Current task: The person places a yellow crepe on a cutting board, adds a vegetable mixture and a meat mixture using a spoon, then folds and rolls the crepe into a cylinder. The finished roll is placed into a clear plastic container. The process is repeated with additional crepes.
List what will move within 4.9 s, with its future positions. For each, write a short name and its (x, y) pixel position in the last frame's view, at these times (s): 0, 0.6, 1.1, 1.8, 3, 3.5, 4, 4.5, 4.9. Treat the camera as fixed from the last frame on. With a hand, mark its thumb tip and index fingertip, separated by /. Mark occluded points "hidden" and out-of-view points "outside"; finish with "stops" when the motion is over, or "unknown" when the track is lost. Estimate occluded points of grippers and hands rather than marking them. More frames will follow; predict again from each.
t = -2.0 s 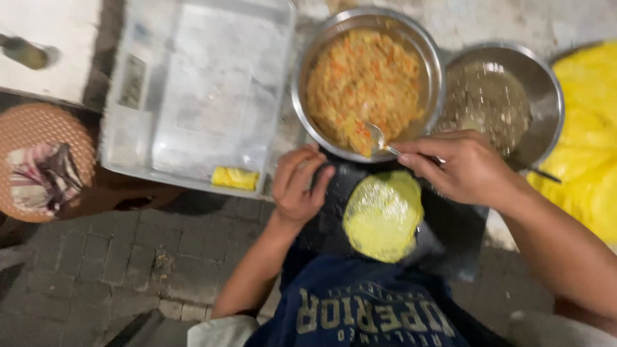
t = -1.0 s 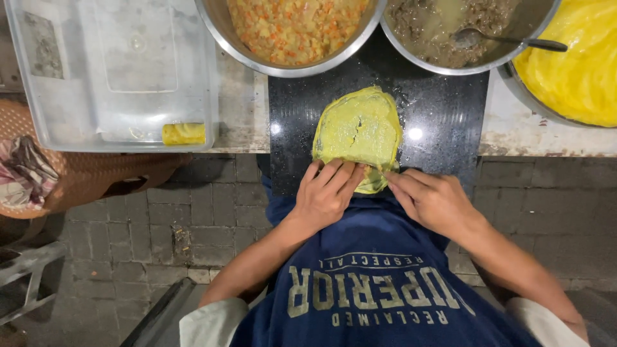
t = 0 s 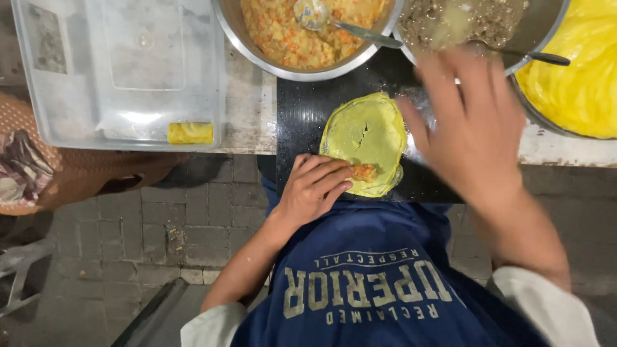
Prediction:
metal meat spoon: (519, 53) (519, 53) (519, 53) (519, 53) (519, 53) (519, 53) (519, 53) (519, 53) (501, 44)
left hand: (352, 181)/(352, 172) (362, 175)/(363, 168) (354, 176)/(362, 165) (342, 175)/(355, 167) (346, 165)/(349, 168) (362, 171)/(368, 169) (345, 173)/(347, 166) (342, 174)/(348, 168) (346, 175)/(350, 172)
right hand: (401, 88)/(422, 59) (371, 179)/(367, 172) (362, 177)/(362, 163) (378, 178)/(376, 174) (362, 176)/(359, 172) (374, 177)/(372, 170) (380, 176)/(378, 172) (402, 170)/(399, 165) (507, 47)/(510, 36)

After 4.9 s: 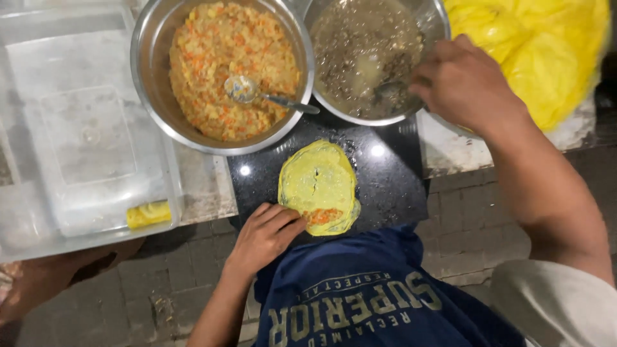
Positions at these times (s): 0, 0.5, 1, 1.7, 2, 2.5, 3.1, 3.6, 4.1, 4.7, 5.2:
metal meat spoon: (403, 89) (411, 45) (402, 60) (392, 93) (391, 104) (387, 114) (390, 108) (346, 187) (330, 204) (339, 202) (337, 204)
left hand: (304, 223)/(306, 221) (298, 233)/(291, 224) (297, 229)/(291, 222) (294, 225)/(290, 222) (294, 224)/(290, 221) (296, 230)/(288, 219) (372, 121)/(367, 105) (293, 199)/(300, 189) (309, 222)/(312, 218) (326, 226)/(326, 212) (335, 228)/(330, 205)
right hand: (410, 89)/(411, 78) (446, 52)/(441, 44) (423, 58)/(401, 58) (412, 99)/(397, 99) (402, 112)/(398, 107) (403, 120)/(392, 108) (402, 109)/(395, 106) (360, 185)/(351, 185) (342, 206)/(333, 203) (354, 209)/(344, 206) (350, 209)/(342, 205)

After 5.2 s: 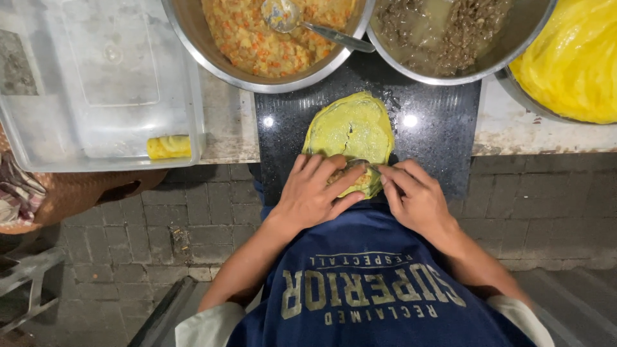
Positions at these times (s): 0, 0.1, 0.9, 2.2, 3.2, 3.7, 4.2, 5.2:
metal meat spoon: (370, 167) (370, 168) (386, 174) (460, 125) (441, 119) (380, 171) (380, 172) (488, 52)
left hand: (366, 193)/(365, 167) (369, 192)/(367, 169) (361, 185)/(363, 165) (337, 181)/(336, 177) (347, 175)/(343, 167) (373, 186)/(363, 182) (365, 187)/(357, 175) (344, 191)/(339, 192)
right hand: (385, 174)/(376, 169) (384, 175)/(376, 170) (401, 183)/(393, 177) (476, 144)/(470, 131) (475, 131)/(458, 124) (402, 179)/(390, 172) (402, 181)/(389, 176) (506, 72)/(561, 35)

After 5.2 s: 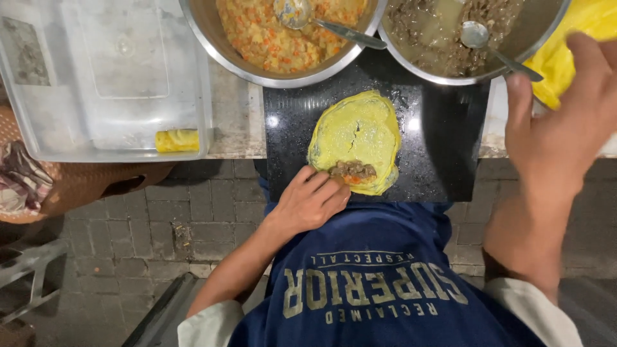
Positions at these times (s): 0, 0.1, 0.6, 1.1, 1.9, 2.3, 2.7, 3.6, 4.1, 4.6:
yellow crepe: (355, 143) (355, 140) (358, 132) (358, 127) (357, 133) (356, 129) (358, 129) (363, 127) (361, 126) (361, 121)
left hand: (351, 188)/(346, 189) (348, 182)/(345, 182) (350, 155)/(344, 152) (353, 172)/(352, 158) (320, 172)/(323, 166) (337, 176)/(345, 170) (347, 180)/(355, 171) (350, 158)/(342, 123) (353, 145)/(352, 133) (360, 145)/(356, 129)
right hand: (518, 72)/(574, 36) (460, 133)/(500, 112) (355, 178)/(354, 165) (365, 166)/(360, 153) (396, 173)/(395, 167) (372, 171)/(363, 171) (355, 182)/(356, 160) (371, 169)/(397, 138) (373, 142)/(375, 134) (373, 162)/(376, 156)

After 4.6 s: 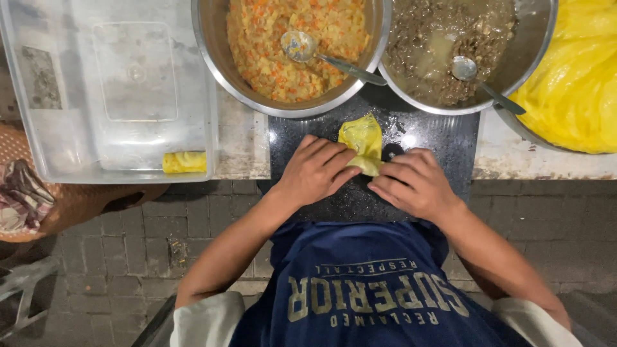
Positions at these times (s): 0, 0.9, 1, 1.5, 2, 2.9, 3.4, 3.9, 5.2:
yellow crepe: (362, 147) (362, 135) (365, 134) (365, 135) (359, 137) (361, 139) (359, 130) (361, 123) (176, 159)
left hand: (361, 170)/(357, 155) (359, 146)/(356, 136) (361, 145)/(359, 131) (357, 149)/(357, 136) (357, 151)/(356, 129) (355, 109)/(352, 110) (353, 113)/(357, 106) (360, 120)/(364, 103) (164, 179)/(161, 153)
right hand: (373, 184)/(376, 179) (370, 156)/(366, 145) (371, 149)/(367, 133) (373, 124)/(370, 112) (371, 113)/(378, 114) (371, 119)/(372, 112) (368, 135)/(368, 123) (363, 140)/(364, 116) (195, 173)/(172, 145)

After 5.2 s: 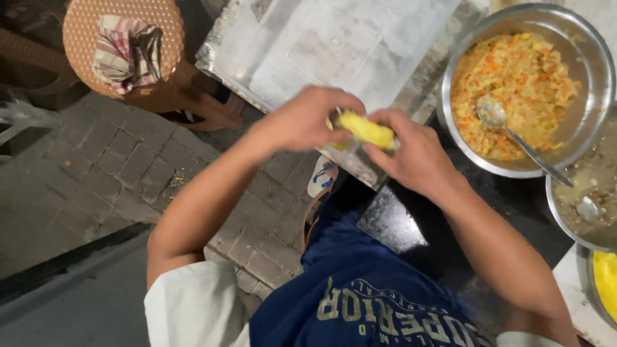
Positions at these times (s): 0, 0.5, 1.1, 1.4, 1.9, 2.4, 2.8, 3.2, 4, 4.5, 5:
yellow crepe: (365, 129) (342, 107) (340, 123) (337, 117) (355, 123) stops
yellow crepe: hidden hidden hidden hidden hidden outside outside outside outside outside (516, 236)
left hand: (351, 138)/(367, 118) (321, 100)/(336, 94) (331, 113)/(336, 111) (336, 110)/(330, 105) (398, 245)/(431, 233) outside outside outside outside outside (477, 226)/(479, 218)
right hand: (366, 149)/(371, 117) (351, 125)/(356, 103) (351, 122)/(352, 120) (347, 134)/(346, 129) outside/(545, 321) outside outside outside outside outside (512, 277)/(498, 268)

